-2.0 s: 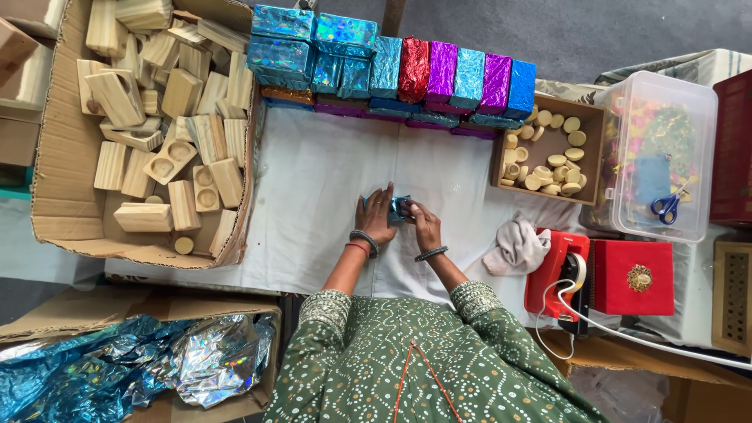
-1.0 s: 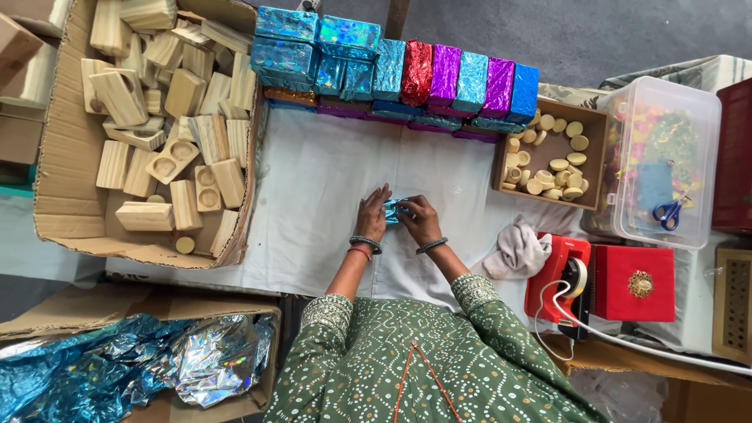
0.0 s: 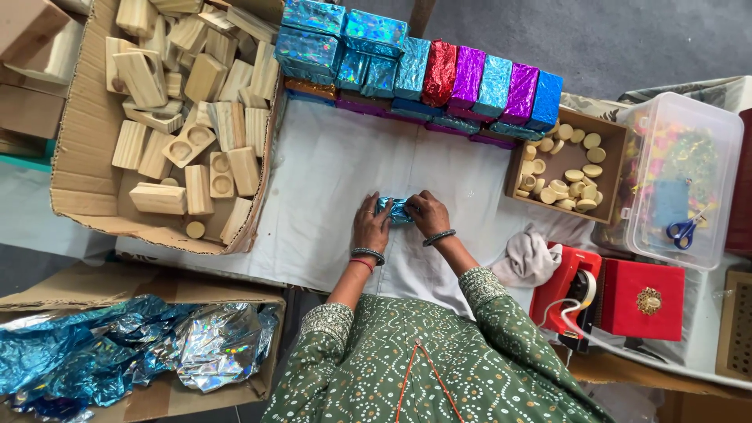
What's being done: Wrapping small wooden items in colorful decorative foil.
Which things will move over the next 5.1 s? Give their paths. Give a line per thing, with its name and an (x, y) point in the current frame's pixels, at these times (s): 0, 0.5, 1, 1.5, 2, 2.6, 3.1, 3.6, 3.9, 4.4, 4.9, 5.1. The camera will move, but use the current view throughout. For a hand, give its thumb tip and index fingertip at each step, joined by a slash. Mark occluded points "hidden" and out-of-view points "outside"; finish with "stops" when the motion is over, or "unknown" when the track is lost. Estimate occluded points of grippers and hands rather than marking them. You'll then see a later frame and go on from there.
left hand: (388, 220)/(392, 199) (397, 215)/(393, 200) (392, 203)/(384, 192) (391, 204)/(387, 196) (391, 199)/(385, 188) (393, 209)/(390, 199) stops
right hand: (406, 207)/(408, 204) (404, 203)/(407, 200) (400, 208)/(404, 200) (401, 208)/(404, 200) (400, 209)/(403, 200) (400, 210)/(403, 190) (414, 209)/(410, 197) (407, 215)/(401, 202) (418, 202)/(417, 189) (400, 202)/(399, 198) (401, 200)/(404, 191) (422, 199)/(427, 190)

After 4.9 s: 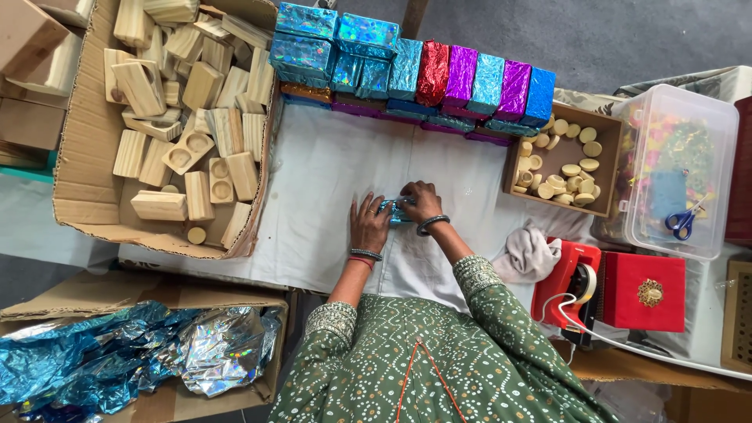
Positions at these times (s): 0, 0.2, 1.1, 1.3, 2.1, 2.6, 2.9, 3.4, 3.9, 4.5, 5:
right hand: (399, 203)/(402, 194) (420, 201)/(425, 192) (451, 269)/(450, 258) (483, 303)/(483, 296) (572, 317)/(573, 319) (573, 320)/(575, 322) (578, 329)/(574, 330) (566, 335)/(563, 336) (561, 334)/(559, 334) (527, 326)/(527, 323) (404, 211)/(404, 208)

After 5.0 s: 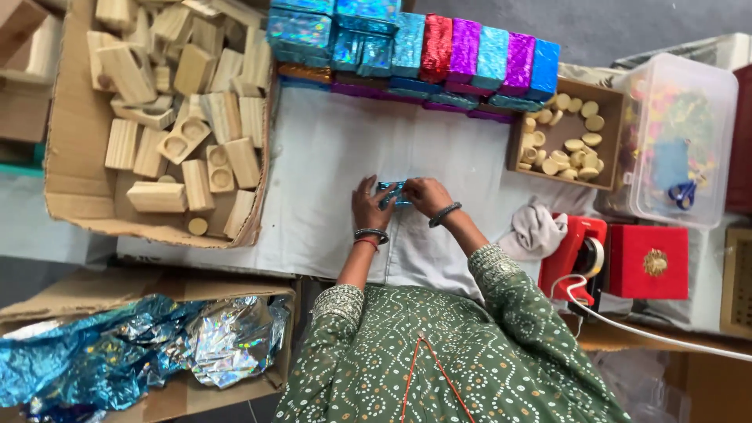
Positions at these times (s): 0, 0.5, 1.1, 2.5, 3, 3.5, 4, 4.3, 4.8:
small block wrapped in blue foil: (394, 193) (387, 194) (394, 195) (419, 206) (416, 207) (405, 211) (401, 173) (401, 72) (385, 46)
left hand: (395, 199)/(393, 183) (394, 201)/(393, 184) (396, 203)/(394, 184) (396, 208)/(387, 200) (395, 210)/(386, 199) (387, 207)/(375, 197) (357, 202)/(355, 198) (351, 218)/(355, 220) (353, 219)/(359, 221)
right hand: (406, 194)/(406, 191) (395, 190)/(398, 189) (397, 193)/(411, 161) (446, 214)/(447, 205) (436, 213)/(439, 207) (428, 212)/(426, 208) (422, 176)/(421, 175) (423, 79)/(424, 82) (406, 50)/(407, 57)

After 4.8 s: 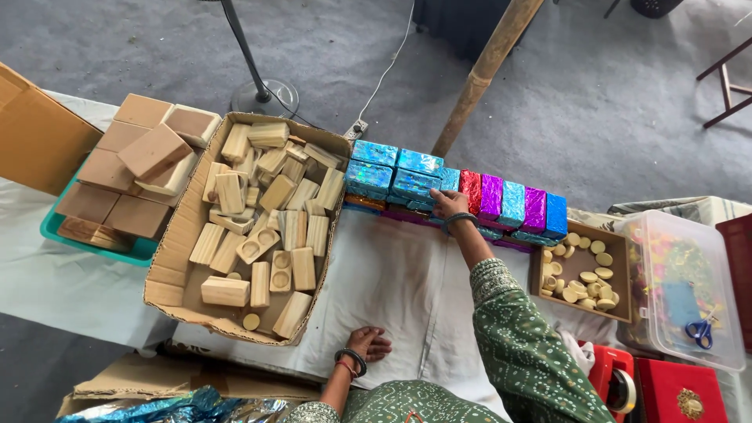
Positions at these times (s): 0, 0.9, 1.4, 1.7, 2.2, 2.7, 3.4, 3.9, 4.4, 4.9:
crumpled white cloth rag: (577, 356) (577, 356) (577, 356) (577, 356) (576, 357) (524, 356) (517, 359) (542, 353) stops
left hand: (378, 327)/(383, 330) (376, 328)/(382, 331) (377, 328)/(383, 331) (377, 328)/(383, 331) (373, 330)/(378, 332) (367, 333)/(373, 335) (367, 338)/(369, 334) (364, 340)/(364, 337) (304, 343)/(309, 334) (262, 279)/(247, 276)
right hand: (431, 189)/(432, 193) (429, 196)/(439, 191) (433, 199)/(433, 201) (469, 269)/(471, 266) (534, 346)/(554, 329) (528, 335)/(530, 329) (504, 352)/(508, 332) (525, 344)/(541, 336) stops

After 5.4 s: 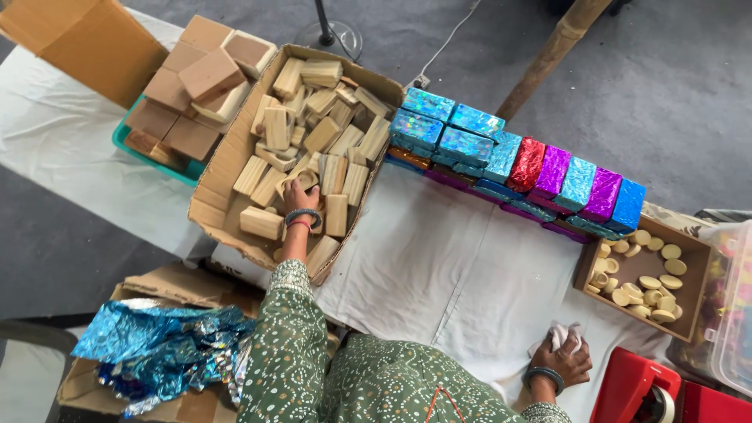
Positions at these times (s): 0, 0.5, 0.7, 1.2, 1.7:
pale rectangular wooden block: (345, 141) (345, 141) (345, 141) (345, 142) (321, 127)
left hand: (318, 186)/(300, 175) (338, 136)/(319, 121) (371, 149)/(354, 120) (375, 155)/(358, 111) (316, 134)/(303, 112)

